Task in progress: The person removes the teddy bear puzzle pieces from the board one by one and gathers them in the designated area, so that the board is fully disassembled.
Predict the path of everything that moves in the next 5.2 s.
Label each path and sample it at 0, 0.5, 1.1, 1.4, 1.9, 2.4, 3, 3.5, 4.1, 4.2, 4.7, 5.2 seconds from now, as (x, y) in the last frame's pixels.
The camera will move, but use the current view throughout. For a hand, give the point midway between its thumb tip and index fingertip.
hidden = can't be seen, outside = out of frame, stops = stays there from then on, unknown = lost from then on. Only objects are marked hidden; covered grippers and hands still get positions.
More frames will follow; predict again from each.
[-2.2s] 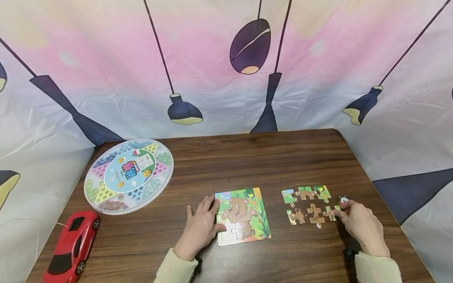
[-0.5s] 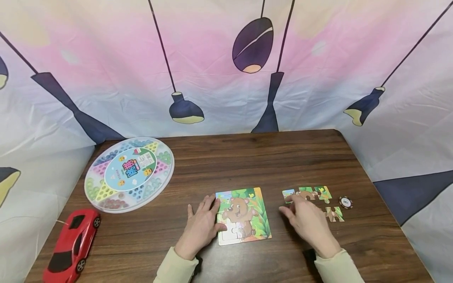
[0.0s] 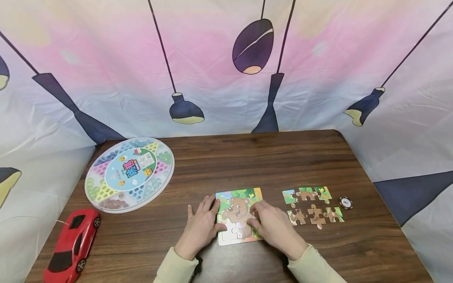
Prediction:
yellow-green corner puzzle piece with bear paw: (227, 235) (227, 235) (227, 235) (227, 235) (227, 234) (228, 233) (228, 232) (228, 232) (228, 230) (231, 231) (252, 227) (288, 229)
right hand: (244, 218) (229, 226) (228, 232) (227, 233) (227, 235) (226, 234) (227, 234) (227, 231) (227, 231) (229, 230) (251, 224) (287, 226)

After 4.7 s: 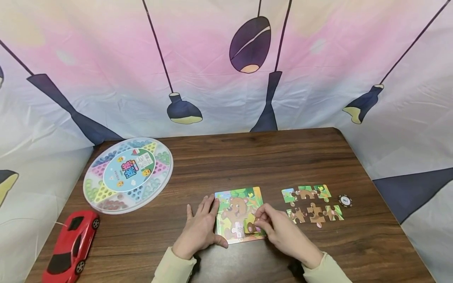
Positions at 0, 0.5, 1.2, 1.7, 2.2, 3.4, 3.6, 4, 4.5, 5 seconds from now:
yellow-green corner puzzle piece with bear paw: (251, 226) (288, 228) (305, 242) stops
right hand: (250, 223) (286, 225) (301, 237) (303, 235) (304, 235) (241, 225) (234, 228) (230, 229) stops

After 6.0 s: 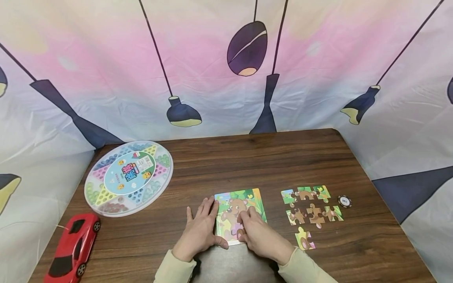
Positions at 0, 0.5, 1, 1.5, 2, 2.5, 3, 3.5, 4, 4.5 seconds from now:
pink and brown edge puzzle piece: (237, 231) (238, 232) (240, 233) (244, 234) (277, 224) (318, 227) (328, 239) stops
right hand: (233, 231) (232, 234) (236, 231) (236, 232) (269, 220) (310, 220) (322, 234) stops

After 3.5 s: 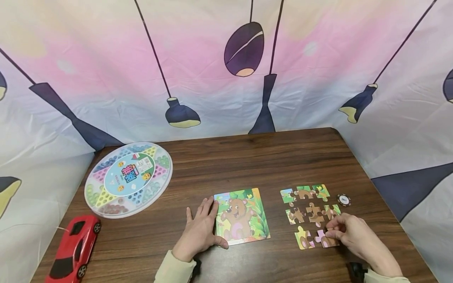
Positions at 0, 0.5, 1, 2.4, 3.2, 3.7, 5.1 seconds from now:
right hand: (322, 234) (322, 234) (323, 234) (317, 226) (262, 224) (251, 224) (250, 228)

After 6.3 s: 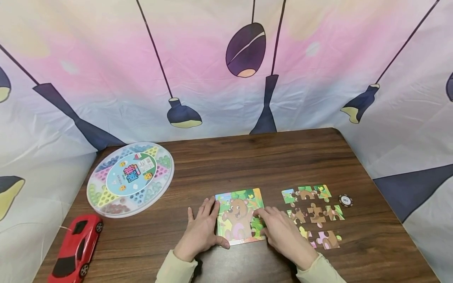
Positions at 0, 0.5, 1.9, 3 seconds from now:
green leafy corner puzzle piece: (258, 228) (260, 229) (353, 228) hidden
right hand: (252, 225) (252, 225) (346, 221) unknown

